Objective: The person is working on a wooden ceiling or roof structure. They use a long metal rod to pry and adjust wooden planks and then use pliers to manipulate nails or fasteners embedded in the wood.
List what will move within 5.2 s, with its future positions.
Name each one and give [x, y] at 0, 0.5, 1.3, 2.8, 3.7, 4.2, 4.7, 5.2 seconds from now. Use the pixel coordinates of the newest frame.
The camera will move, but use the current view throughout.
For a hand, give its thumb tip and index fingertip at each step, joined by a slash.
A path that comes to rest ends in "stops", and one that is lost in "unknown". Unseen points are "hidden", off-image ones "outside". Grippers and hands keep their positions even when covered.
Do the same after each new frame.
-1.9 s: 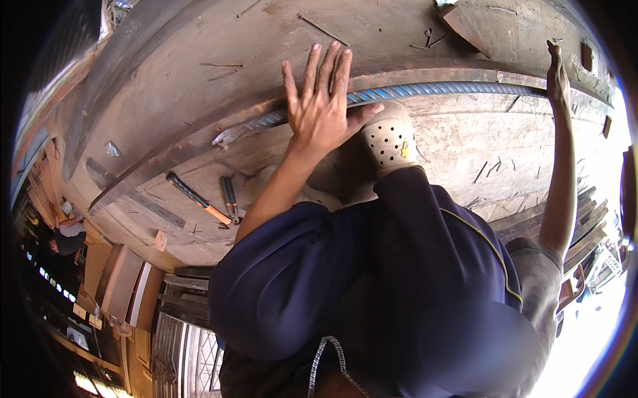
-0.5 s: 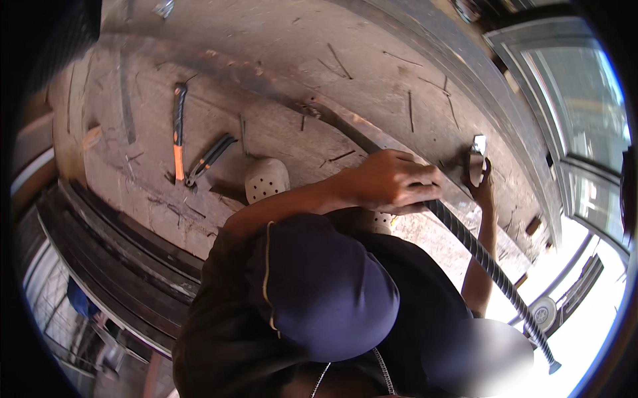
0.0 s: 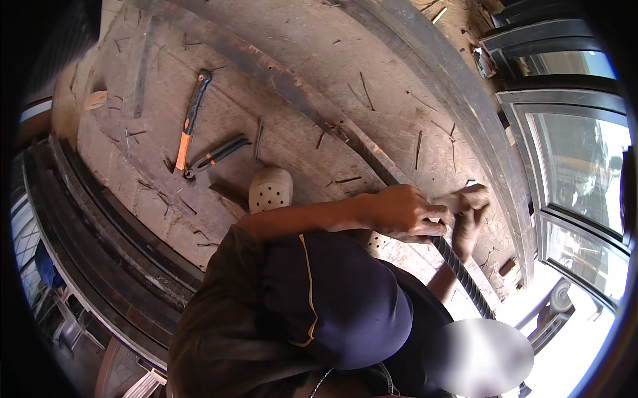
long ribbed metal crowbar: [431, 234] [425, 237] [420, 236] [386, 194] [412, 138] [408, 139] [455, 140] [422, 148]
small wooden block: [461, 200] [402, 173] [388, 172] [368, 152] [369, 150] [237, 140] [163, 275] outside
left hand: [426, 237]/[439, 230] [418, 241]/[430, 233] [417, 240]/[430, 232] [406, 218]/[410, 199] [352, 157]/[362, 131] [225, 151]/[233, 154] [139, 298]/[174, 303] outside
right hand: [469, 200]/[483, 185] [400, 187]/[424, 168] [376, 194]/[399, 179] [440, 270]/[448, 281] [454, 233]/[461, 251] [452, 233]/[460, 252] [512, 242]/[524, 246] [449, 239]/[466, 243]

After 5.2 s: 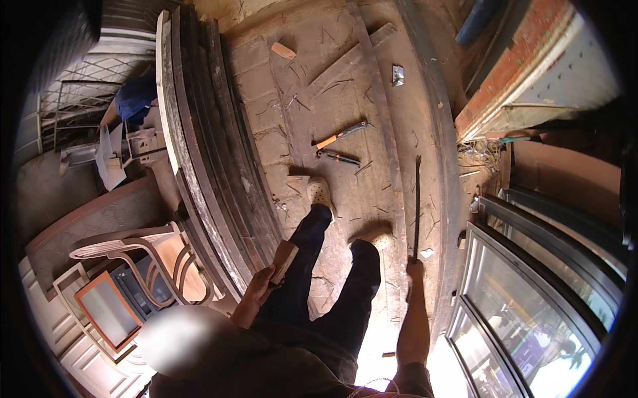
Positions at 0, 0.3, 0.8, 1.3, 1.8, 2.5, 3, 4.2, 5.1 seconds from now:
long ribbed metal crowbar: [418, 221] [415, 210] [417, 194] [388, 150] [373, 124] [374, 119] outside outside [347, 8]
small wooden block: [283, 261] [258, 225] [277, 109] [332, 4] [343, 0] outside outside hidden hidden
left hand: [269, 264]/[279, 270] [251, 234]/[259, 235] [272, 125]/[269, 117] [322, 7]/[328, 5] outside outside outside outside [351, 13]/[350, 21]
right hand: [406, 254]/[410, 263] [408, 229]/[408, 246] [400, 217]/[403, 227] [373, 159]/[363, 167] [351, 124]/[341, 131] [353, 131]/[333, 139] outside outside [351, 29]/[356, 36]

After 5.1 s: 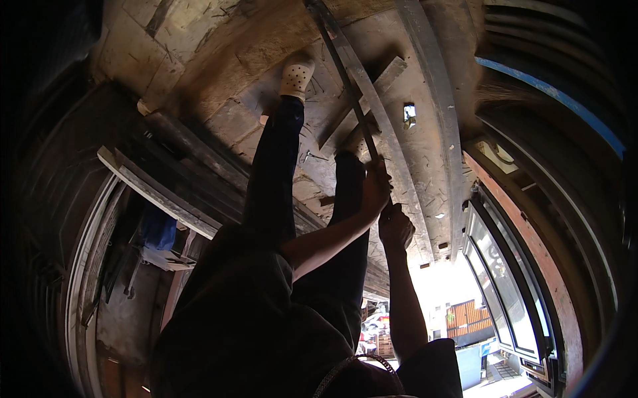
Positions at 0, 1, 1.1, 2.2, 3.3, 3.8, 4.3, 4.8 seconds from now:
long ribbed metal crowbar: [359, 111] [361, 117] [363, 116] [368, 116] [355, 102] [349, 93] [349, 98] [358, 113]
left hand: [378, 161]/[374, 159] [385, 151]/[381, 156] [386, 150]/[383, 156] [380, 135]/[380, 145] [328, 82]/[316, 79] [359, 99]/[362, 105] [335, 91]/[338, 92] [330, 37]/[319, 42]
right hand: [386, 206]/[392, 214] [382, 192]/[390, 191] [387, 191]/[393, 189] [391, 183]/[392, 184] [391, 180]/[394, 187] [390, 179]/[396, 188] [387, 180]/[391, 188] [402, 209]/[406, 220]

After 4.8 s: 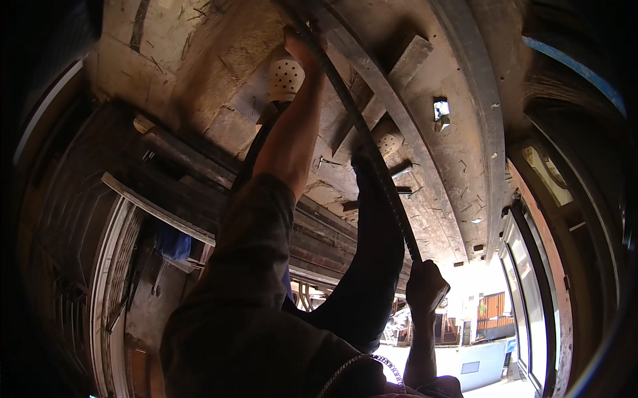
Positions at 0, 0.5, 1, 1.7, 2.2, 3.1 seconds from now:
long ribbed metal crowbar: [361, 124] [355, 132] [355, 133] [366, 110] [358, 112] [359, 85]
small wooden block: hidden [278, 43] [284, 11] [282, 15] outside hidden
left hand: [311, 22]/[299, 30] [271, 55]/[269, 57] [277, 13]/[285, 11] [273, 10]/[277, 6] [382, 133]/[385, 138] [383, 97]/[366, 98]
right hand: [415, 262]/[419, 275] [404, 286]/[406, 302] [402, 310]/[403, 324] [419, 227]/[423, 238] [412, 208]/[419, 220] [411, 153]/[435, 136]

